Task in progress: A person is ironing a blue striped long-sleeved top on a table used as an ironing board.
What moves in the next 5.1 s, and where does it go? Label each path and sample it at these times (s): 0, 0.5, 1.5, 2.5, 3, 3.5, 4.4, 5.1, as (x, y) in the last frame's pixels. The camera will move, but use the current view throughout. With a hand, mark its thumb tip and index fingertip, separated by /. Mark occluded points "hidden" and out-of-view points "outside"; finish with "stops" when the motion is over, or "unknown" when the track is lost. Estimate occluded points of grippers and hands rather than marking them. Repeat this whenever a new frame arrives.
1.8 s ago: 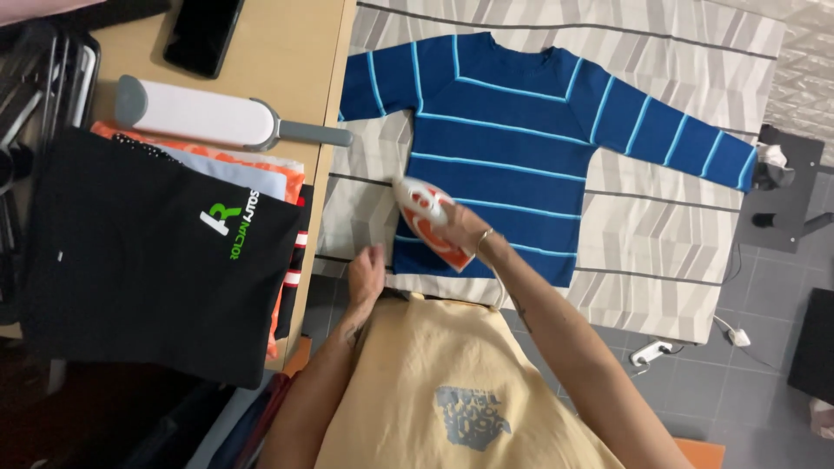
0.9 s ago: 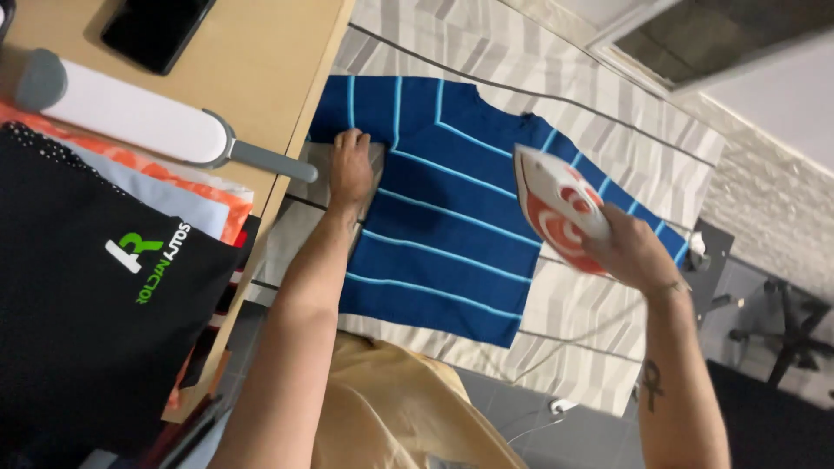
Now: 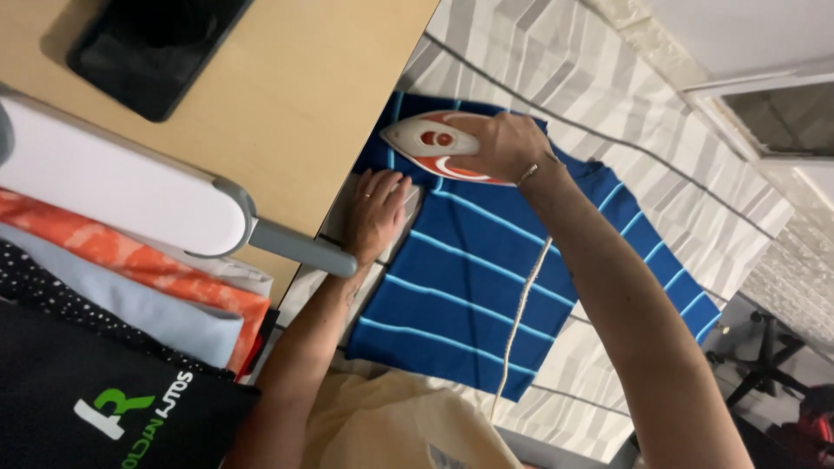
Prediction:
white and orange iron: (453, 147) (413, 131) (426, 129) (521, 169) (517, 278) (516, 293) (463, 354) (507, 298)
left hand: (401, 196)/(411, 183) (395, 196)/(403, 179) (394, 195)/(402, 173) (394, 197)/(395, 173) (394, 198)/(394, 174) (393, 199)/(392, 174) (367, 309)/(357, 296) (337, 329)/(325, 323)
right hand: (442, 165)/(444, 123) (398, 158)/(409, 126) (422, 146)/(418, 108) (525, 178)/(533, 144) (523, 307)/(529, 266) (509, 322)/(533, 299) (450, 377)/(452, 343) (497, 305)/(520, 279)

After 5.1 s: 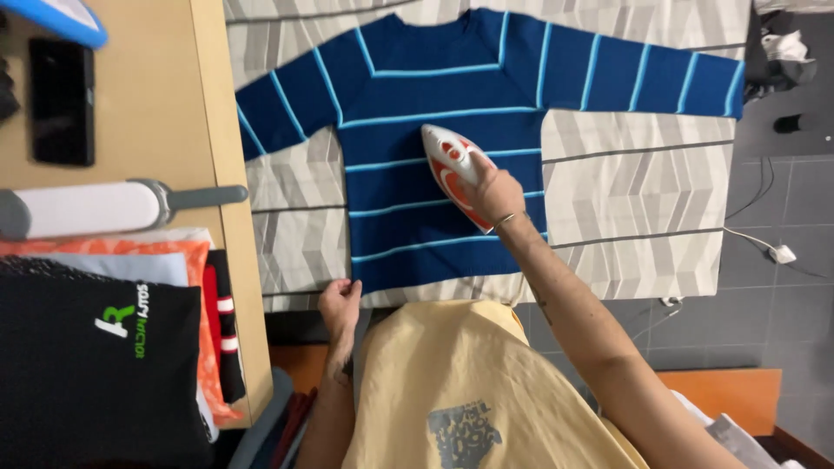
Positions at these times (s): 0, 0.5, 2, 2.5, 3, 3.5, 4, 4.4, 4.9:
white and orange iron: (460, 176) (420, 275) outside (762, 220) (711, 214) (728, 218) stops
blue striped long-sleeved top: (430, 156) (430, 156) (430, 156) (430, 156) (430, 156) (430, 156) (430, 156) (430, 156) (456, 154)
left hand: (359, 282)/(350, 282) (348, 281)/(346, 279) (439, 280)/(440, 258) (446, 277)/(435, 256) (446, 278)/(440, 255) (447, 291)/(442, 275) (423, 227)/(422, 214) (390, 60)/(385, 40) (392, 54)/(383, 28)
right hand: (454, 186)/(465, 154) (402, 287)/(405, 252) (826, 379)/outside (725, 235)/(740, 222) (683, 233)/(698, 222) (604, 260)/(609, 259) (489, 240)/(497, 253) (486, 237)/(498, 248) (486, 234)/(499, 245)

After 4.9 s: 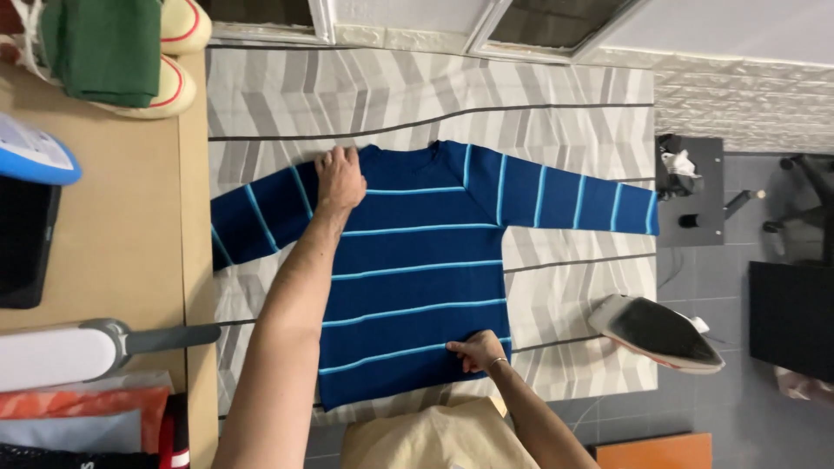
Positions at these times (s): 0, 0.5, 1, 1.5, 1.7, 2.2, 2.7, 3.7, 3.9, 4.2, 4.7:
blue striped long-sleeved top: (417, 267) (413, 278) (417, 324) (442, 358) (465, 383) (556, 379) (588, 201) (442, 249) (440, 256) stops
left hand: (360, 176)/(352, 154) (379, 203)/(376, 192) (414, 374)/(419, 359) (453, 448)/(450, 430) (421, 462)/(402, 453) (398, 328)/(388, 291) (382, 214)/(382, 209) (357, 372)/(364, 372) (357, 381)/(363, 379) (361, 367)/(362, 368) (318, 284)/(302, 278)
right hand: (446, 347)/(459, 357) (446, 346)/(457, 355) (461, 343)/(461, 354) (509, 340)/(498, 317) (556, 353)/(549, 330) (737, 317)/(720, 298) (735, 189)/(754, 181) (547, 340)/(547, 336) (543, 350)/(540, 346) (533, 361)/(533, 352) (525, 369)/(523, 356)

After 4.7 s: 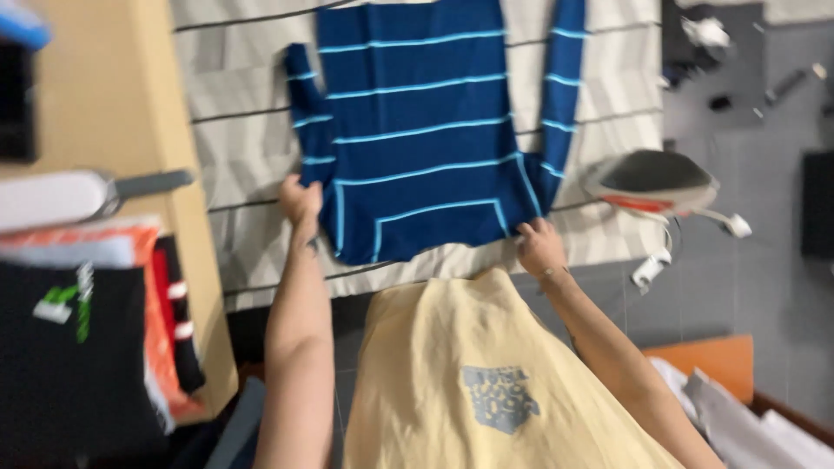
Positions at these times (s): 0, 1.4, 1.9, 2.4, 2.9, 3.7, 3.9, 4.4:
blue striped long-sleeved top: (420, 133) (429, 114) (444, 109) (472, 96) (456, 97) (437, 105) (431, 113) (432, 130)
left hand: (311, 179)/(295, 175) (530, 116)/(530, 101) (588, 73)/(581, 71) (663, 65)/(657, 50) (663, 48)/(660, 34) (514, 87)/(506, 94) (520, 128)/(507, 134) (345, 166)/(345, 158)
right hand: (522, 242)/(519, 229) (518, 228)/(522, 237) (534, 234)/(537, 243) (537, 233)/(543, 242) (538, 236)/(538, 240) (533, 237)/(533, 242) stops

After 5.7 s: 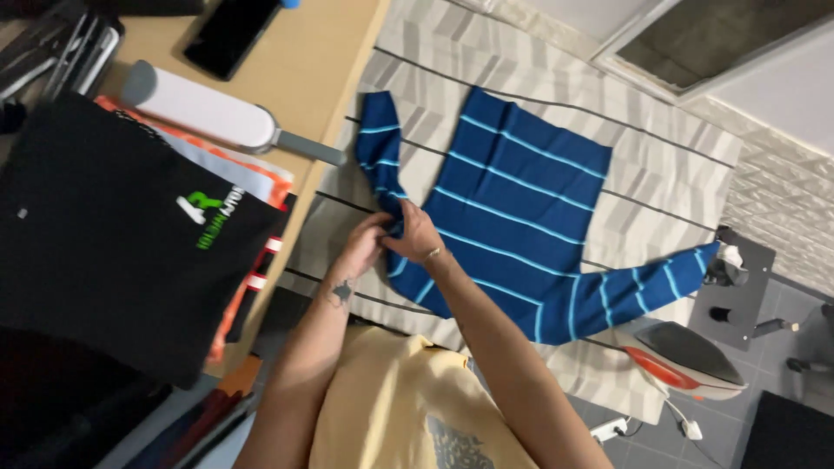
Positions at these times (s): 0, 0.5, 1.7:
left hand: (387, 232)/(391, 218) (376, 170)/(384, 174) (335, 186)/(337, 162)
right hand: (386, 241)/(400, 201) (392, 233)/(391, 216) (412, 318)/(406, 289)

